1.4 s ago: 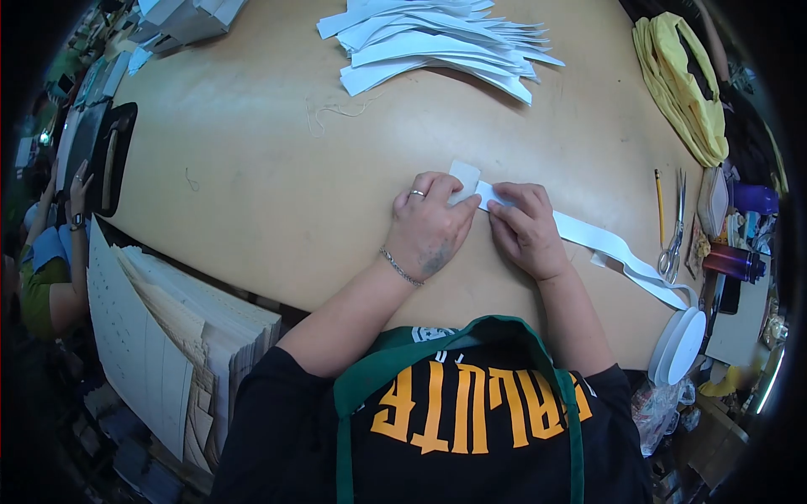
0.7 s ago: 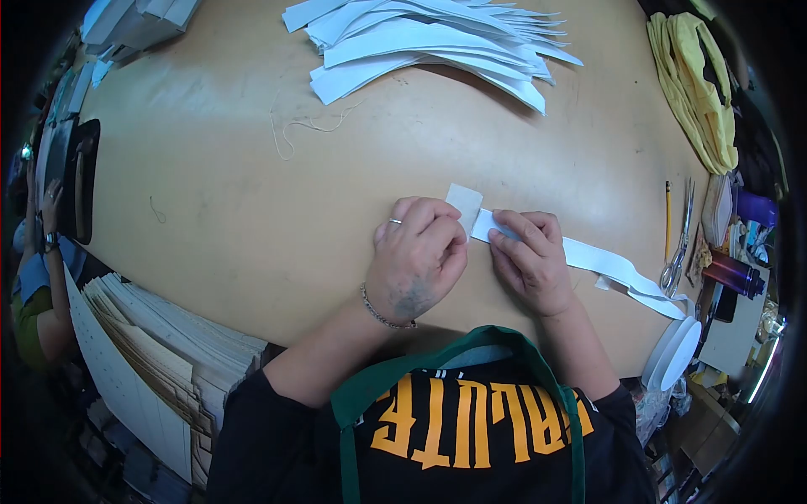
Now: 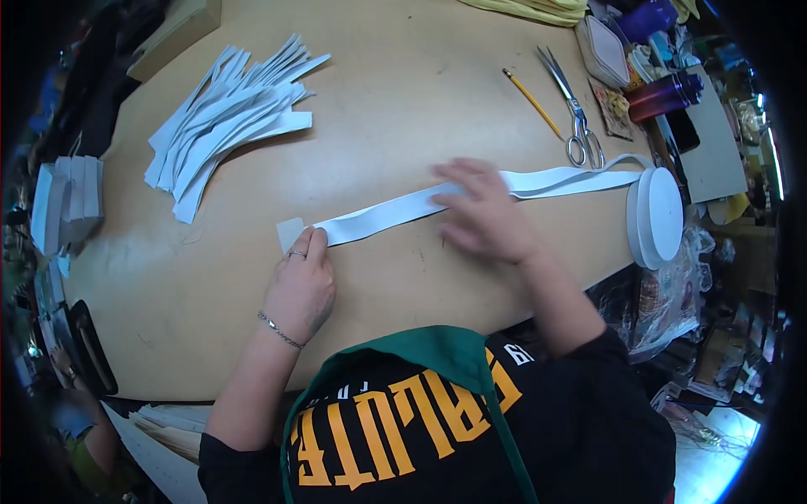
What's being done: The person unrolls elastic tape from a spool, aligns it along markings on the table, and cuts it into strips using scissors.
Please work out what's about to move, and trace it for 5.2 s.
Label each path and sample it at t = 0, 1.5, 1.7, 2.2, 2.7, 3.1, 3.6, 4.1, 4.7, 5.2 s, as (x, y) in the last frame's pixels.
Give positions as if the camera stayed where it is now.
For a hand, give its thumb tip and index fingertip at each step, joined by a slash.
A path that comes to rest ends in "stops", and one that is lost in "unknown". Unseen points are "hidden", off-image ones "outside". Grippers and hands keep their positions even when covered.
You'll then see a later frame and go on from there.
silver scissors: (574, 111) (574, 111) (574, 111) (574, 111) (574, 111) (575, 111) (594, 112) (530, 316) (498, 311) (494, 282)
white elastic tape: (435, 199) (475, 191) (486, 190) (479, 190) (485, 188) (499, 188) (486, 189) stops
left hand: (321, 262)/(319, 247) (342, 269)/(362, 220) (352, 263)/(349, 219) (394, 255)/(399, 214) (396, 257)/(397, 220) (395, 261)/(399, 218) (394, 259)/(397, 221) (394, 256)/(394, 226) (396, 260)/(393, 236) (397, 260)/(393, 238)
right hand: (454, 223)/(441, 202) (432, 242)/(425, 217) (435, 240)/(424, 215) (432, 242)/(422, 218) (587, 148)/(593, 143) (583, 149)/(591, 145) (595, 121)/(592, 118) (536, 349)/(527, 357) (504, 345)/(503, 363) (497, 315)/(495, 333)

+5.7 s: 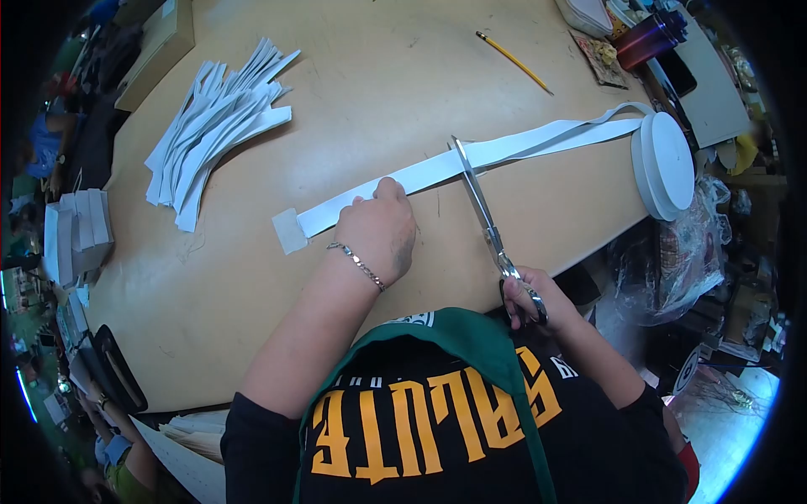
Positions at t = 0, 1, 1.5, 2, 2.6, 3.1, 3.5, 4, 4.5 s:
silver scissors: (494, 239) (496, 235) (561, 219) (558, 47) (540, 42) stops
white elastic tape: (482, 152) (482, 155) (554, 134) (554, 134) (543, 135) (542, 133) (543, 133) (580, 153) (577, 152)
short white elastic strip: hidden hidden (391, 183) (394, 183) (390, 184) (378, 190) (370, 194) (358, 203) (353, 205)
left hand: (388, 229)/(388, 194) (386, 233)/(391, 186) (387, 236)/(395, 183) (415, 235)/(426, 172) (408, 229)/(428, 172) (412, 227)/(432, 171) (396, 231)/(384, 195) (385, 250)/(370, 219) (382, 248)/(365, 222)
right hand: (501, 279)/(507, 300) (483, 283)/(497, 302) (593, 286)/(552, 292) (562, 78)/(581, 79) (486, 198)/(471, 184) (453, 172)/(448, 150) (451, 171)/(448, 151) (449, 174)/(442, 150) (450, 178)/(445, 152)

